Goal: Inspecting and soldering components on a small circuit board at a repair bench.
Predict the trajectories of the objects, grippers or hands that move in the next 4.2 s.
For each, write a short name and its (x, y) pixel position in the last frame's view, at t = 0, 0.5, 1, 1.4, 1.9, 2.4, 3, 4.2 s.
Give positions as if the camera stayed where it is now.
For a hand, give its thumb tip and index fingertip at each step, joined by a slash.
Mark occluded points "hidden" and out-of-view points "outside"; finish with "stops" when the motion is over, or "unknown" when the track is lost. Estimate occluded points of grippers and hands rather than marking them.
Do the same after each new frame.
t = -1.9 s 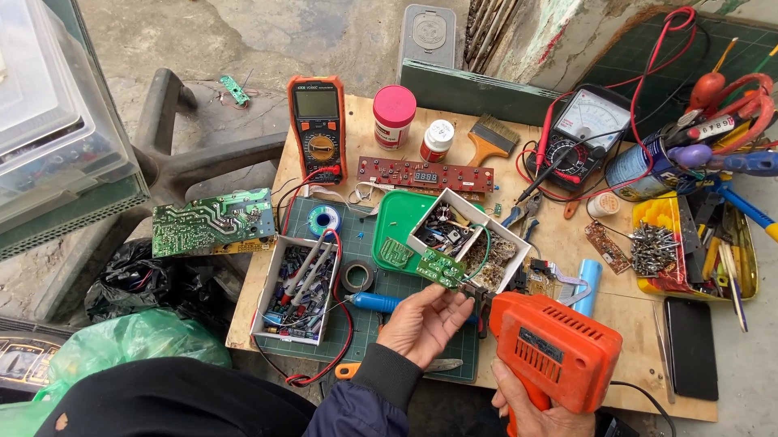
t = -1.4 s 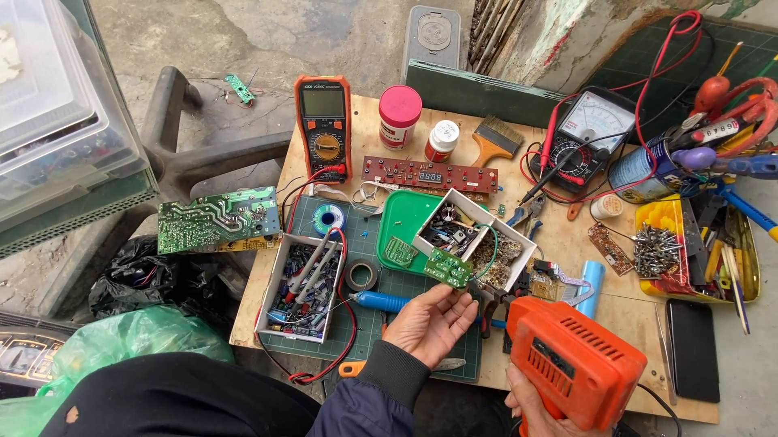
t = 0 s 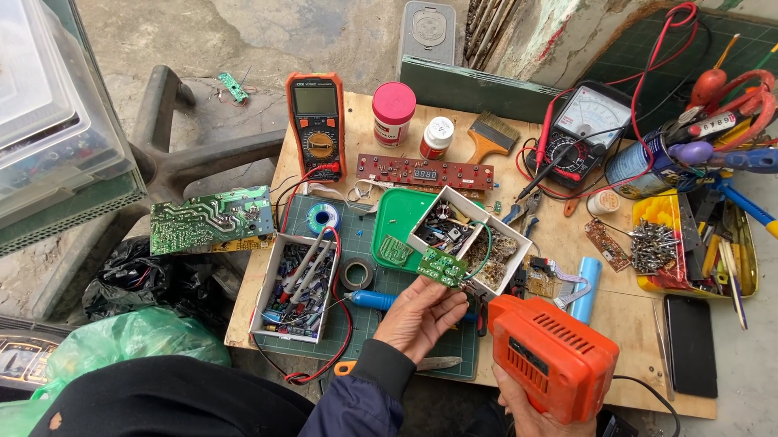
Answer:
orange soldering gun: (551, 354) (554, 351) (553, 352) (554, 350) (555, 350) (555, 350) (554, 349) (563, 342)
left hand: (441, 285)/(437, 288) (442, 281)/(441, 286) (443, 284)/(446, 288) (445, 282)/(451, 263) (444, 283)/(444, 278) (444, 283)/(451, 290) stops
right hand: (500, 370)/(569, 327) (502, 368)/(546, 321) (503, 369)/(553, 319) (502, 367)/(537, 325) (503, 367)/(553, 315) (501, 367)/(553, 317) (500, 367)/(540, 322) (508, 359)/(519, 339)

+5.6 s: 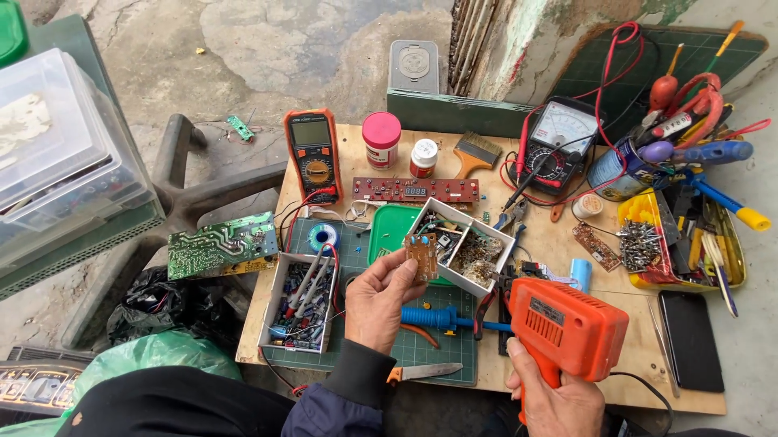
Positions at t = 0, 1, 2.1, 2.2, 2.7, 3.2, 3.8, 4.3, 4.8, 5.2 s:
orange soldering gun: (565, 330) (589, 345) (593, 359) (589, 359) (549, 346) (541, 340) (552, 337) (558, 337) (547, 338) (539, 331)
small green circuit board with brown back: (421, 257) (429, 270) (437, 249) (440, 250) (442, 253) (436, 251) (439, 245) (442, 249) (440, 250) (433, 250)
left hand: (413, 265)/(413, 252) (419, 271)/(412, 245) (413, 269)/(420, 260) (415, 269)/(422, 261) (421, 271)/(428, 265) (420, 276)/(426, 272) (427, 273)/(437, 268) (435, 273)/(443, 265) (427, 272)/(432, 273) (422, 274)/(428, 277)
right hand: (515, 343)/(524, 336) (523, 348)/(529, 345) (524, 352)/(517, 349) (520, 354)/(514, 353) (491, 360)/(498, 347) (487, 355)/(495, 343) (492, 355)/(495, 349) (495, 350)/(500, 338) (487, 351)/(489, 362) (481, 348)/(486, 339)

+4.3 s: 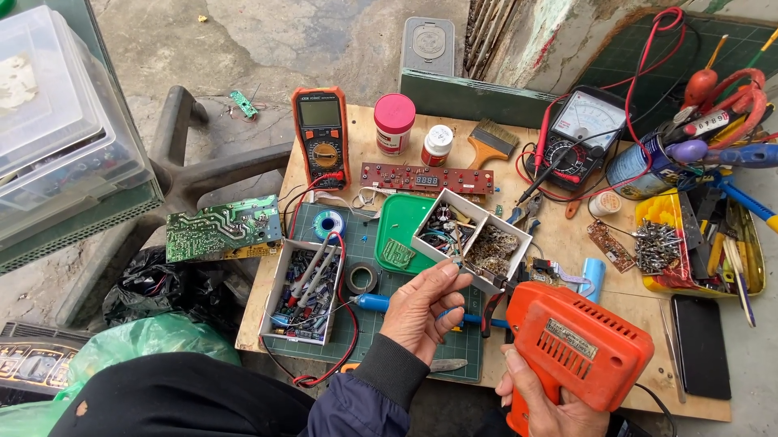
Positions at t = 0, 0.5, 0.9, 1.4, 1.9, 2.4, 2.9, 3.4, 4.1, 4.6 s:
orange soldering gun: (577, 344) (566, 345) (556, 336) (542, 327) (538, 326) (536, 321) (547, 318) (552, 308) (544, 309) (534, 314)
small green circuit board with brown back: (457, 245) (454, 245) (445, 244) (446, 242) (445, 242) (443, 239) stops
left hand: (449, 270)/(456, 261) (439, 268)/(444, 268) (433, 268)/(438, 272) (432, 266)/(438, 268) (432, 266)/(438, 270) (437, 267)/(438, 265) (442, 271)/(437, 260) stops
right hand: (509, 353)/(514, 341) (501, 354)/(502, 365) (493, 350)/(499, 341) (487, 341)/(493, 332) (484, 342)/(502, 322) (485, 339)/(498, 325) (492, 333)/(499, 339) (496, 326)/(517, 305) (493, 328)/(506, 314) (487, 340)/(546, 285)

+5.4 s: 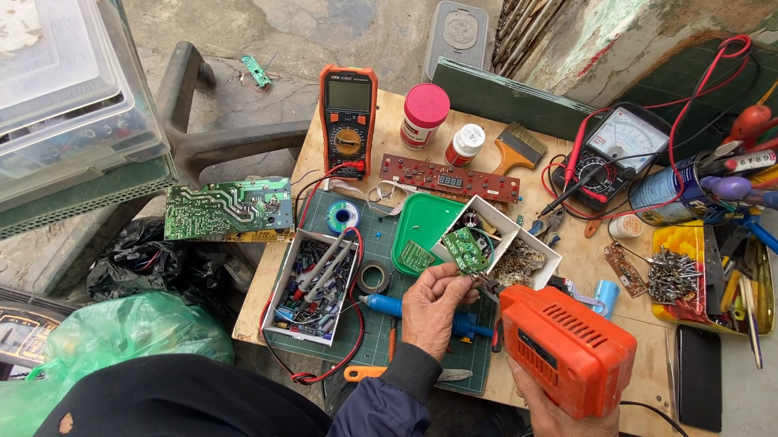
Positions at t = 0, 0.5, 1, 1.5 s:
orange soldering gun: (565, 348) (570, 347) (568, 343) (551, 337)
small green circuit board with brown back: (464, 250) (464, 252) (463, 250) (452, 261)
left hand: (464, 280)/(460, 269) (465, 280)/(460, 271) (464, 281)/(457, 271) (484, 301)/(483, 306)
right hand: (525, 358)/(525, 337) (512, 363)/(582, 314) (513, 364)/(585, 308) (506, 360)/(540, 322)

